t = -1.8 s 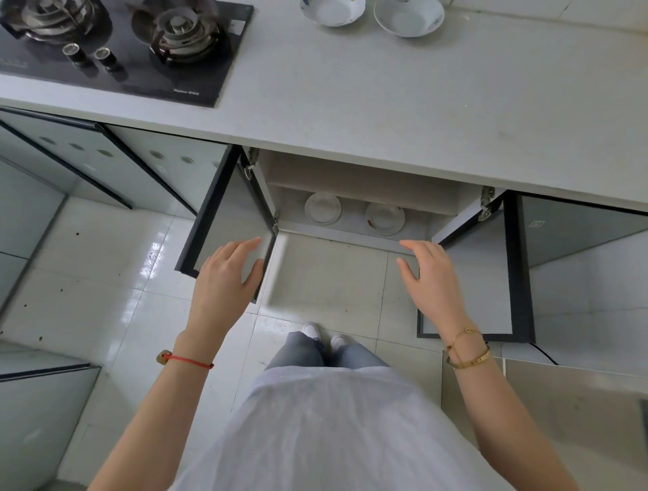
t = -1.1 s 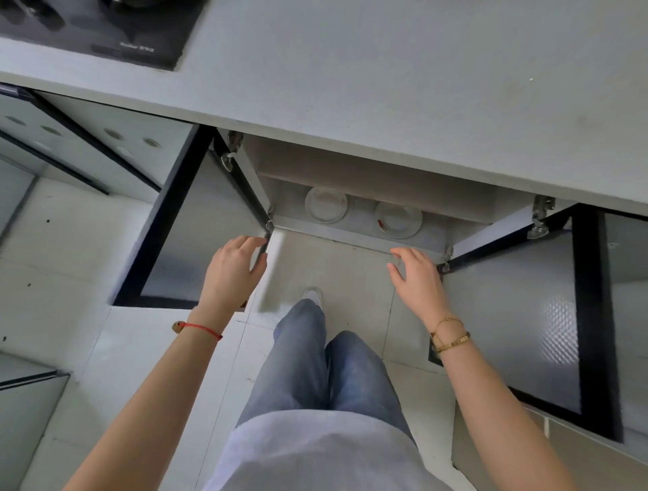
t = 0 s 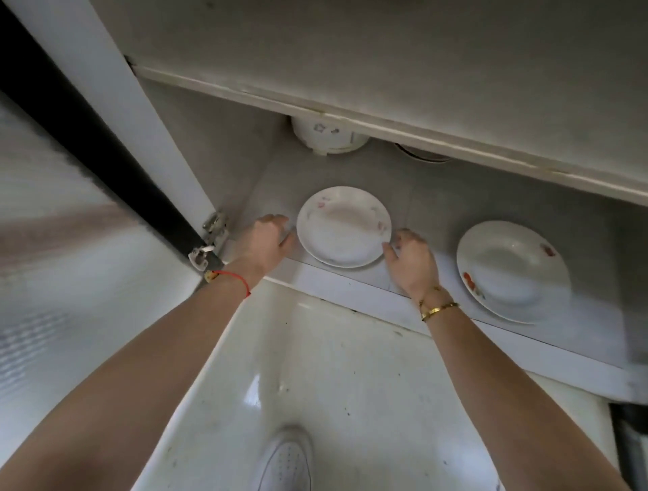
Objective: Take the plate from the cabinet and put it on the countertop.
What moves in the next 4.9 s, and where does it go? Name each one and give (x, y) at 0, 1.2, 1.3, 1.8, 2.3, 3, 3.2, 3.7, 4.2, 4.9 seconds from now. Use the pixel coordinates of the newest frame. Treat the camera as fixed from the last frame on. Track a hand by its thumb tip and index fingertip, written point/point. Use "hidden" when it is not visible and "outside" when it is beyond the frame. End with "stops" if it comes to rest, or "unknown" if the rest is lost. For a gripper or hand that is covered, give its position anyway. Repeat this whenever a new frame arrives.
white plate with pink flowers: (343, 227) (327, 271) (321, 287) hidden hidden hidden hidden hidden hidden hidden
left hand: (288, 232)/(285, 225) (265, 283)/(269, 277) (249, 302)/(253, 292) unknown
right hand: (387, 242)/(396, 241) (384, 294)/(388, 292) (390, 316)/(393, 314) unknown

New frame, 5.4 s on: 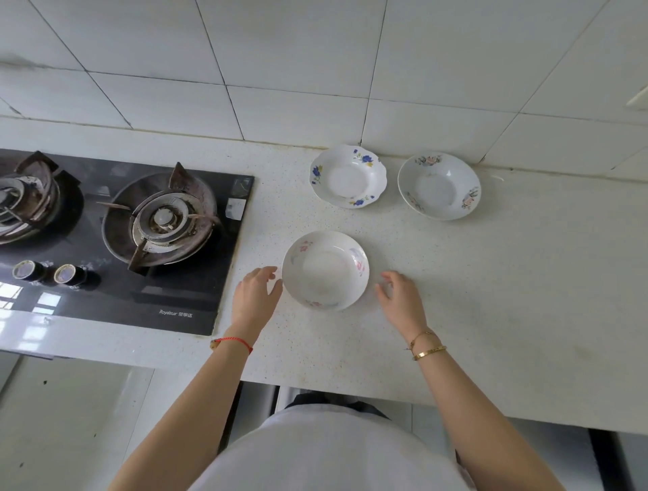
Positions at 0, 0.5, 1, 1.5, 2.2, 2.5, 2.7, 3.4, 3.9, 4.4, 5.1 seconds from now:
white plate with orange flowers: (407, 352) (407, 352) (407, 352) (407, 352) (407, 352) (407, 352) (407, 352) (407, 352) (407, 352) (404, 352) (403, 385)
left hand: (280, 280)/(275, 268) (282, 339)/(281, 319) outside/(276, 460) outside outside outside outside/(401, 489) (381, 370)/(380, 361) (381, 348)/(376, 340) (383, 346)/(378, 345) (378, 377)/(376, 375)
right hand: (377, 285)/(382, 275) (440, 332)/(439, 311) (477, 466)/(476, 437) outside outside outside outside (434, 378)/(437, 371) (420, 357)/(424, 352) (418, 352)/(421, 349) (419, 384)/(421, 381)

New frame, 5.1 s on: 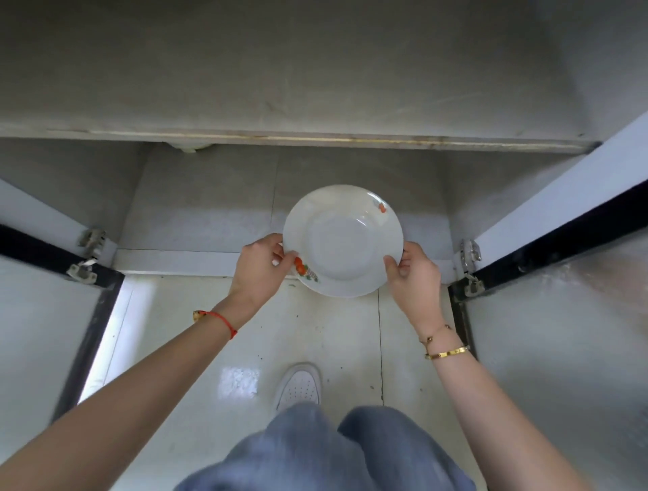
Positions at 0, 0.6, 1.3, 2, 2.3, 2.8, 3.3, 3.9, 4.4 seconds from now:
left hand: (294, 252)/(291, 250) (161, 383)/(158, 379) unknown
right hand: (390, 260)/(394, 254) (522, 397)/(514, 365) unknown

